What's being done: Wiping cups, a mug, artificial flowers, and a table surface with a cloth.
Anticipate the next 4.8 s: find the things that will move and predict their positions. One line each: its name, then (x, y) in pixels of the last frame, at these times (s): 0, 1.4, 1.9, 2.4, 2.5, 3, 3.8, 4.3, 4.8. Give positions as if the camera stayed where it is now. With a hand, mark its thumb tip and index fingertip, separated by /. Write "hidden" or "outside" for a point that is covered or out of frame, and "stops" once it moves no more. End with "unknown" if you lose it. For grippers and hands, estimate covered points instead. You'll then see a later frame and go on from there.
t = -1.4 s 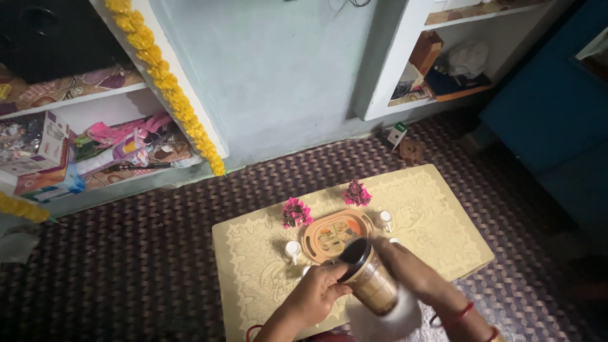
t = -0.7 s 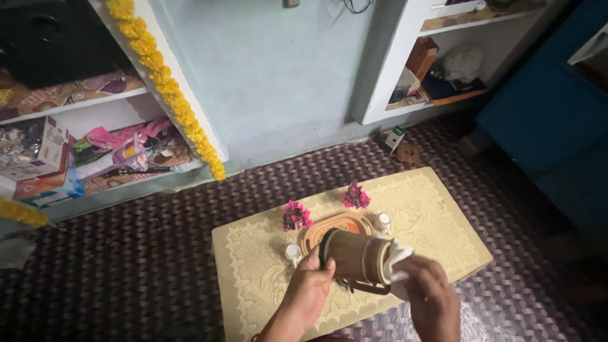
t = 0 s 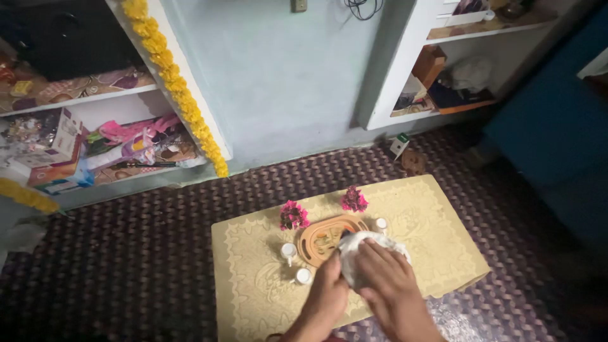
brown barrel-style mug: (344, 243) (421, 271) (397, 268) (383, 276) (372, 270) (367, 274) (321, 262) (320, 274) (321, 302)
white cloth: (369, 254) (418, 322) (445, 267) (426, 265) (417, 283) (405, 281) (377, 316) (346, 290) hidden
left hand: (351, 267)/(353, 243) (419, 288)/(418, 269) (391, 261)/(396, 244) (365, 256)/(389, 251) (353, 253)/(381, 247) (349, 258)/(373, 253) (297, 242)/(326, 241) (287, 256)/(331, 257) (301, 271)/(328, 284)
right hand: (373, 284)/(373, 252) (450, 260)/(420, 259) (449, 288)/(440, 267) (439, 283)/(426, 252) (432, 300)/(420, 268) (407, 305)/(400, 270) (405, 298)/(389, 276) outside/(339, 310) outside/(343, 300)

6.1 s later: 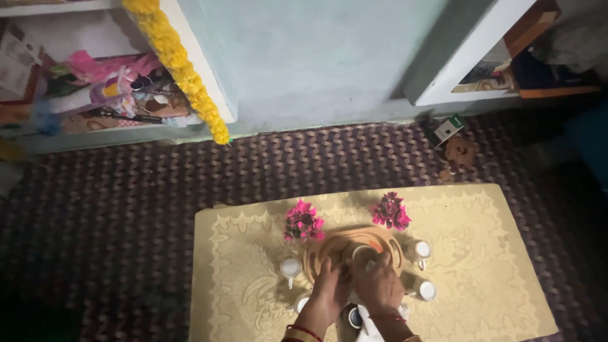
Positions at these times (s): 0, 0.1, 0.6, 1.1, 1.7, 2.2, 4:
white cloth: (371, 326) (371, 324) (396, 313) (383, 323) outside outside outside
left hand: (328, 258)/(353, 260) (328, 258)/(352, 261) (329, 258)/(346, 267) (329, 257)/(349, 264) (332, 271)/(340, 269) (373, 289)/(348, 250) unknown
right hand: (348, 261)/(382, 258) (346, 261)/(382, 261) (344, 261)/(380, 267) (349, 265)/(369, 268) (453, 335)/(444, 320) (385, 282)/(388, 252) outside

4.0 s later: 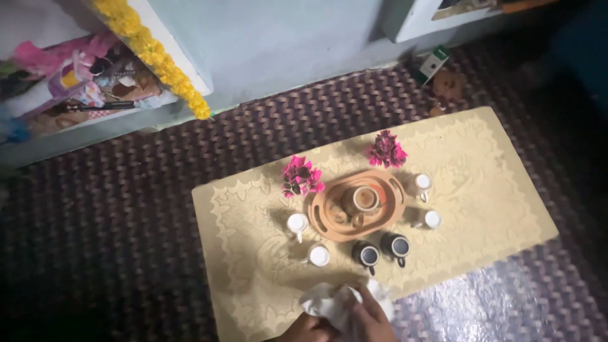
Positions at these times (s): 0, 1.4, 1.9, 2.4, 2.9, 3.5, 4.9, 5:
white cloth: (342, 302) (371, 321) (396, 315) (403, 314) (379, 329) (315, 324) stops
small white cup: (318, 256) (318, 256) (318, 256) (318, 256) (318, 256) (318, 266) (322, 268) (322, 269)
black mug: (367, 255) (367, 255) (372, 267) stops
black mug: (396, 245) (396, 245) (404, 259) stops
right hand: (359, 301)/(352, 286) (382, 288)/(387, 285) (412, 283)/(417, 276) (419, 282)/(423, 276) (389, 311)/(389, 306) (314, 284)/(313, 255) (333, 289)/(340, 275) (332, 288)/(340, 273)

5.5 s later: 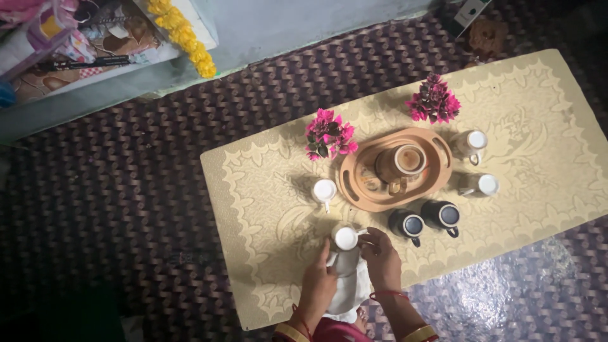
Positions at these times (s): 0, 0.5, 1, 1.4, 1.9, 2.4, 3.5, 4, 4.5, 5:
white cloth: (349, 285) (347, 286) (390, 310) (385, 291) (403, 290) (427, 297) (478, 259) (479, 267) (474, 269) (467, 269)
small white cup: (473, 142) (473, 142) (473, 142) (473, 142) (473, 142) (473, 142) (477, 129) stops
left hand: (332, 266)/(325, 238) (331, 265)/(317, 241) (382, 289)/(375, 275) (381, 268)/(370, 245) (396, 267)/(391, 245) (423, 274)/(424, 261) (468, 247)/(466, 240) (468, 258)/(466, 249) (467, 257)/(461, 251) (449, 259)/(448, 258)
right hand: (364, 246)/(369, 230) (364, 245)/(373, 231) (420, 248)/(438, 234) (402, 234)/(425, 213) (440, 227)/(468, 206) (468, 201)/(495, 184) (476, 138)/(488, 108) (481, 191)/(512, 175) (487, 192)/(504, 166) (493, 191)/(498, 176)

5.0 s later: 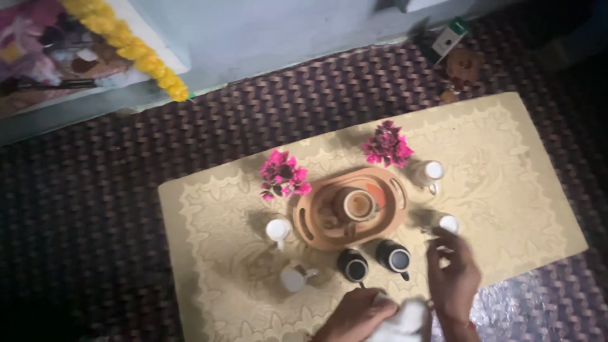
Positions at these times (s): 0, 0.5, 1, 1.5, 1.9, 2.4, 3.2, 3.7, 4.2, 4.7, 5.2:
white cloth: (403, 321) (237, 301) (249, 304) (249, 304) (247, 307) (251, 312) (248, 315) (257, 318) (255, 322) (253, 315) (254, 316)
small white cup: (293, 277) (293, 277) (293, 277) (293, 277) (293, 277) (286, 269) (272, 263) (272, 262) (275, 267) (278, 265) (280, 266)
small white cup: (277, 229) (277, 229) (258, 217) (249, 213) stops
left hand: (386, 310)/(388, 307) (238, 284)/(227, 247) (241, 289)/(233, 246) (238, 291)/(232, 246) (242, 296)/(230, 252) (250, 301)/(242, 265) (245, 309)/(244, 267) (257, 305)/(244, 269) (276, 290)/(257, 250) (282, 280)/(269, 252) (284, 281)/(271, 251)
right hand: (430, 243)/(435, 229) (255, 253)/(268, 215) (247, 233)/(255, 208) (239, 229)/(252, 202) (278, 287)/(299, 260) (273, 291)/(276, 259) (265, 282)/(270, 251) (291, 273)/(303, 238) (441, 248)/(455, 215) (426, 235)/(438, 210) (426, 237)/(437, 208)

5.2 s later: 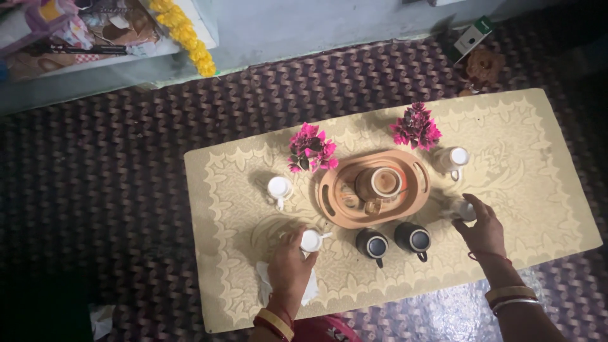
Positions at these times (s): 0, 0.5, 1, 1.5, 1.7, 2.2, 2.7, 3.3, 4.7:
white cloth: (287, 285) (307, 284) (245, 243) (218, 177) (203, 157) (232, 231) (366, 285) (464, 288) (566, 222)
left hand: (316, 254)/(304, 225) (287, 265)/(293, 261) (236, 285)/(190, 258) (232, 285)/(184, 259) (236, 287)/(188, 259) (237, 288)/(192, 261) (240, 287)/(196, 257) (367, 317)/(350, 272) (357, 272)/(360, 269)
right hand: (453, 222)/(467, 194) (310, 311)/(309, 275) (244, 272)/(239, 243) (219, 201)/(206, 180) (213, 189)/(203, 161) (236, 260)/(226, 240) (360, 304)/(361, 293) (451, 306)/(455, 291) (551, 223)/(563, 215)

